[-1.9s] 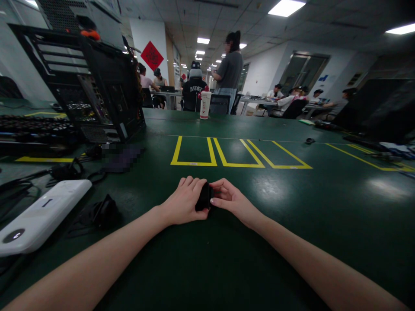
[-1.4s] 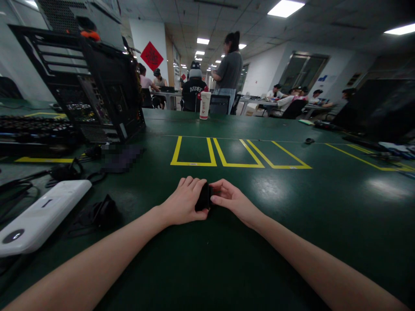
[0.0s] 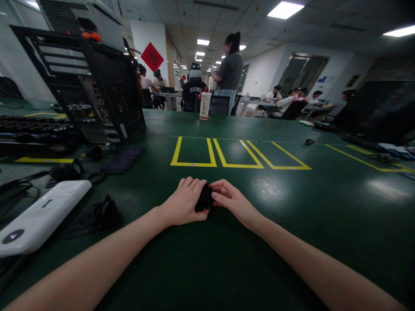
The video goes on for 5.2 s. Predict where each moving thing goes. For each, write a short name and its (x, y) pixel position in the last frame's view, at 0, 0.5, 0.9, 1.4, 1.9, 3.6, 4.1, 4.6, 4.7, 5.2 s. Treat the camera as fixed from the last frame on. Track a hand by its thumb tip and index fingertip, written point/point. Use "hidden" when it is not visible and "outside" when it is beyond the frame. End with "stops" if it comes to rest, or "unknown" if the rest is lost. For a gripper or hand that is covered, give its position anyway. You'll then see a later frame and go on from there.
small black plastic device: (204, 197) (204, 197) (204, 198) (204, 198) (204, 197) (170, 155) (94, 152) (93, 159) stops
small black plastic device: (104, 213) (104, 213) (104, 213) (104, 213) (104, 213) (104, 213) (104, 213) (104, 213) (104, 213) (143, 220)
left hand: (208, 211)/(210, 184) (207, 211)/(210, 184) (208, 211)/(209, 183) (207, 211)/(210, 183) (208, 211)/(210, 183) (179, 165)/(177, 154) (106, 153)/(99, 146) unknown
right hand: (213, 195)/(211, 189) (213, 196)/(211, 189) (213, 200)/(212, 189) (212, 198)/(210, 189) (213, 199)/(210, 189) (215, 192)/(209, 194) (212, 195)/(208, 198) (211, 199)/(207, 200) (212, 199)/(207, 201) (211, 203)/(207, 204)

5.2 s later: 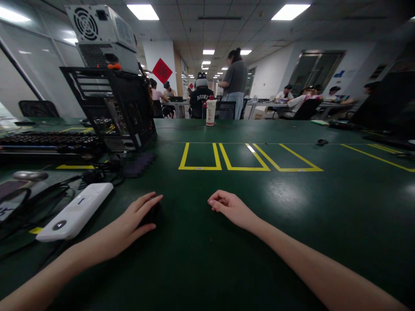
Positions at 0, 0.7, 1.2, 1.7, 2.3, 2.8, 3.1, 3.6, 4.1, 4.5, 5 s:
small black plastic device: (154, 213) (207, 199) (207, 201) (206, 200) (205, 196) stops
left hand: (154, 222)/(163, 196) (216, 213)/(213, 185) (210, 213)/(216, 189) (202, 212)/(214, 182) (213, 212)/(206, 173) (213, 209)/(208, 187) (214, 210)/(208, 186) (215, 212)/(208, 186) (213, 210)/(207, 186) (213, 209)/(208, 186) (215, 213)/(207, 186)
right hand: (212, 202)/(209, 203) (214, 198)/(208, 192) (212, 211)/(213, 195) (210, 212)/(214, 196) (209, 203)/(214, 191) (210, 204)/(212, 193) (212, 200)/(212, 191) (212, 201)/(213, 190) (213, 200)/(213, 191) (213, 204)/(213, 191) (212, 205)/(212, 191)

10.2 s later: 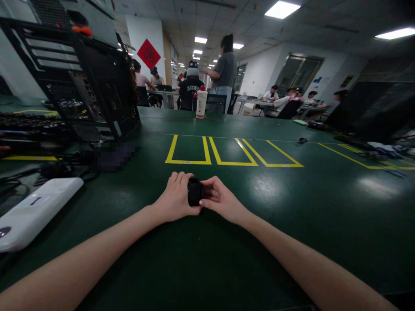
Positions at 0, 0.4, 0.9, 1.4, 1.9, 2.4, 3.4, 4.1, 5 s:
right hand: (201, 202)/(202, 187) (202, 196)/(201, 183) stops

